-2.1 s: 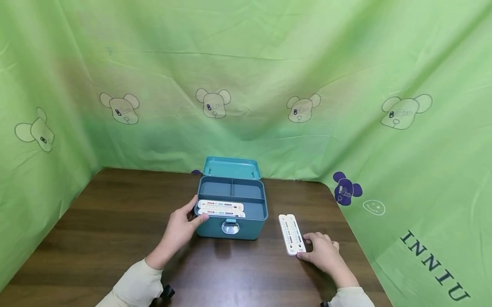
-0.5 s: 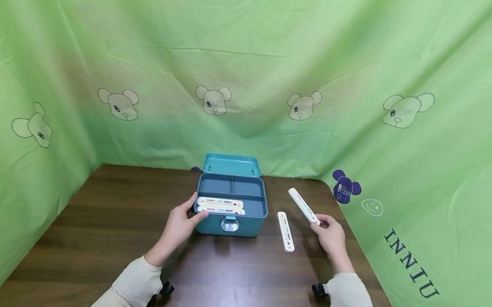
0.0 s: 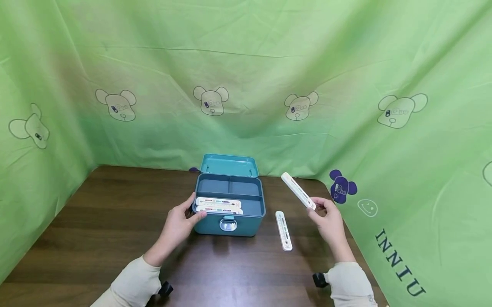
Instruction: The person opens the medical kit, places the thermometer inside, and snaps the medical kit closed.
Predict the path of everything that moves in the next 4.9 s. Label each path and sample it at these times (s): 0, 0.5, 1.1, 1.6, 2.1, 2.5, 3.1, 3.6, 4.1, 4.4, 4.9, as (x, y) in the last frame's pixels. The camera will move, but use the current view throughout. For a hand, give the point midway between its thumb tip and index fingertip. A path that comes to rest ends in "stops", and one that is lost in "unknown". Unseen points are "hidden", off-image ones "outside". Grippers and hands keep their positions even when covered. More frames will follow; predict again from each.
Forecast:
thermometer in white case: (298, 191) (284, 186) (265, 193) (253, 200) (245, 204) (236, 205) (225, 208) (221, 209) stops
right hand: (323, 205) (313, 193) (295, 193) (282, 196) (273, 200) (266, 202) (256, 207) (253, 210) (251, 210) (252, 209) (260, 202)

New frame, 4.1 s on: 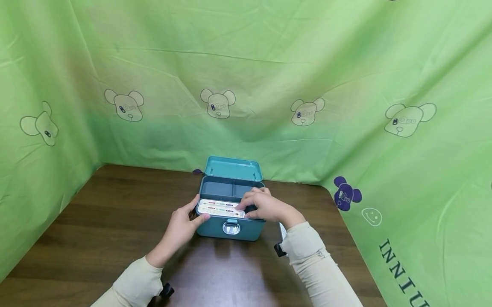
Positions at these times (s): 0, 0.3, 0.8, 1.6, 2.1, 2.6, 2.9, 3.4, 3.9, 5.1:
thermometer in white case: (283, 232) (283, 232) (283, 232) (283, 232) (283, 232) (287, 237) (288, 237) (288, 236) (290, 235) (291, 206)
right hand: (254, 214) (255, 213) (263, 206) (289, 211) (295, 227) (301, 241) (303, 247) (303, 253) (310, 248) (315, 217)

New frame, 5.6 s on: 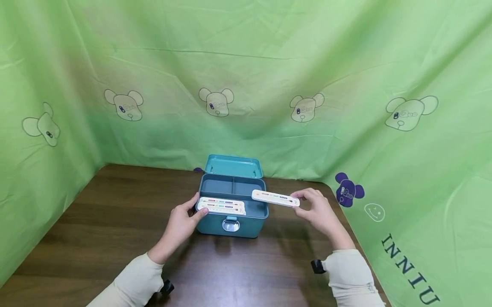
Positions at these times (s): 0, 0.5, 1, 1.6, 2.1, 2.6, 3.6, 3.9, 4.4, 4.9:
thermometer in white case: (275, 199) (264, 199) (258, 198) (251, 197) (241, 198) (233, 198) (223, 200) stops
right hand: (306, 203) (295, 198) (288, 194) (281, 194) (272, 197) (263, 199) (254, 203) stops

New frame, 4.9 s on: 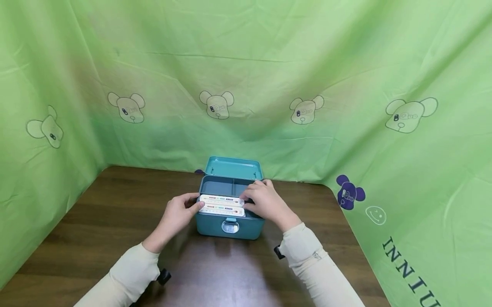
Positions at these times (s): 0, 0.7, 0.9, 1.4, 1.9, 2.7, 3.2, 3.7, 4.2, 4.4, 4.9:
left hand: (215, 198) (211, 175) (213, 174) (216, 175) (218, 173) (218, 171) stops
right hand: (254, 203) (277, 179) (277, 180) (277, 181) (276, 180) (277, 178) (277, 178) (278, 178) (285, 172) stops

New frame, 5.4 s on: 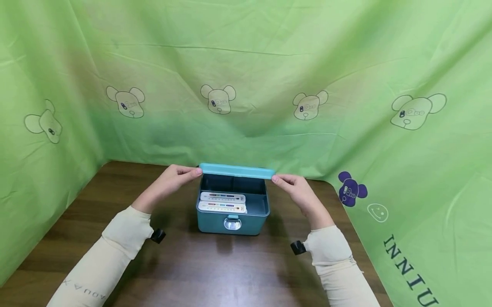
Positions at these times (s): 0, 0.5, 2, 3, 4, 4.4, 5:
left hand: (214, 171) (216, 180) (217, 191) stops
right hand: (285, 177) (284, 188) (278, 196) (278, 202) (243, 211) (244, 208) (245, 201)

